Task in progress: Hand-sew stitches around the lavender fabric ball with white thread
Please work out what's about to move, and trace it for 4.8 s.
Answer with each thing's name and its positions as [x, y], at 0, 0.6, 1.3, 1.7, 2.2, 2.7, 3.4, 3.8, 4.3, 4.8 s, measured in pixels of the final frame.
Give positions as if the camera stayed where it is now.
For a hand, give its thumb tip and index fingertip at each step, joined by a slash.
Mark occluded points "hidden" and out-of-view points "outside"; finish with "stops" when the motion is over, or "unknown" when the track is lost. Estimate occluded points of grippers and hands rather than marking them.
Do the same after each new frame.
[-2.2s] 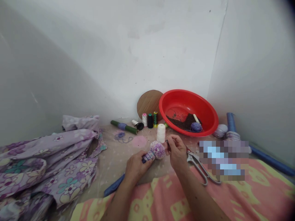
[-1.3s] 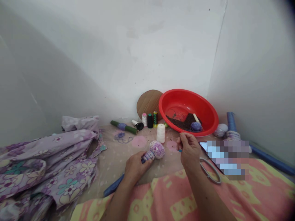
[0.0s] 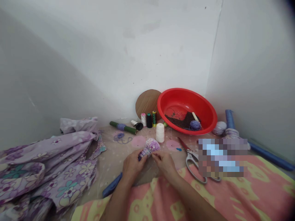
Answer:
sewing needle with white thread: [152, 154] [151, 156] [150, 155] [150, 155] [150, 156] hidden hidden hidden [158, 142] [172, 138]
right hand: [154, 155]/[150, 156] [155, 158]/[149, 156] [154, 159]/[149, 155] [154, 159]/[149, 155] [153, 159]/[149, 158] [152, 158]/[150, 159] [151, 154]/[151, 153] [150, 153]/[149, 152] [160, 140]/[159, 144] [175, 136]/[174, 137]

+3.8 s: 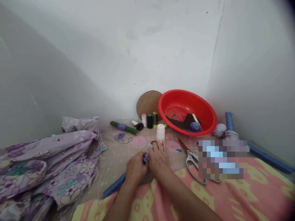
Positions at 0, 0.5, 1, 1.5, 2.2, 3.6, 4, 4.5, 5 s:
sewing needle with white thread: hidden [159, 143] [173, 139] [177, 137] [152, 154] [150, 156] [150, 156] [150, 157] hidden
right hand: [151, 153]/[149, 152] [161, 140]/[159, 144] [175, 137]/[175, 137] [180, 137]/[178, 137] [154, 156]/[150, 156] [154, 159]/[148, 158] [153, 160]/[148, 160] [153, 159]/[149, 161] [151, 156]/[149, 158]

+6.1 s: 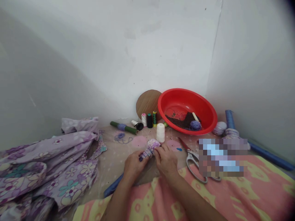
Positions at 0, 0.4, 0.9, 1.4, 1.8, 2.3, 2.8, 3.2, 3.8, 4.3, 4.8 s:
sewing needle with white thread: hidden hidden hidden hidden [160, 141] [165, 142] [166, 142] [158, 147] [152, 156] stops
right hand: [156, 151]/[155, 151] [151, 153]/[151, 152] [150, 149]/[150, 152] [152, 143]/[151, 145] [162, 140]/[161, 142] [167, 143]/[166, 146] [167, 144]/[165, 147] [159, 148]/[156, 148] [155, 158]/[151, 159] stops

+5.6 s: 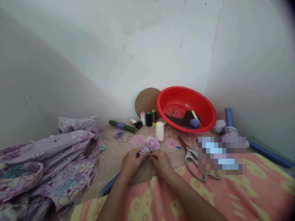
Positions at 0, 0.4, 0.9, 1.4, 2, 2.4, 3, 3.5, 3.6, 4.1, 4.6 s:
sewing needle with white thread: [150, 155] [150, 154] [150, 154] [150, 154] hidden hidden hidden hidden hidden [156, 140] [160, 141]
right hand: [153, 157]/[148, 158] [152, 156]/[148, 157] [152, 157]/[147, 157] [152, 156]/[149, 157] [151, 155]/[149, 156] [153, 156]/[152, 158] [150, 152]/[150, 151] [149, 149]/[148, 150] [149, 149]/[148, 150] [157, 139]/[155, 142] [162, 141]/[162, 144]

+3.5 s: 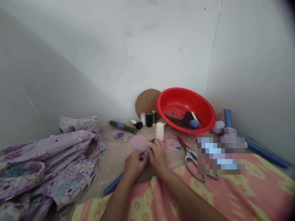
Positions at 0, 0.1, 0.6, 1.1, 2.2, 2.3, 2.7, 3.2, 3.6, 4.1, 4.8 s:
sewing needle with white thread: hidden hidden [156, 140] [161, 141] [153, 153] [152, 153] [151, 154] [151, 155] [151, 155] [151, 155] hidden
right hand: [150, 149]/[148, 150] [149, 150]/[148, 151] [157, 140]/[155, 142] [162, 141]/[162, 144] [155, 155]/[151, 156] [154, 156]/[151, 156] stops

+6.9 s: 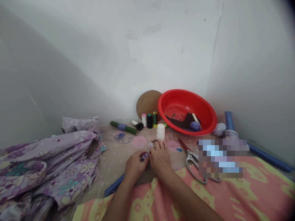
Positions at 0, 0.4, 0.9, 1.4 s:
right hand: [150, 152]/[151, 151] [150, 151]/[148, 150] [150, 149]/[149, 150] [158, 141]/[158, 145]

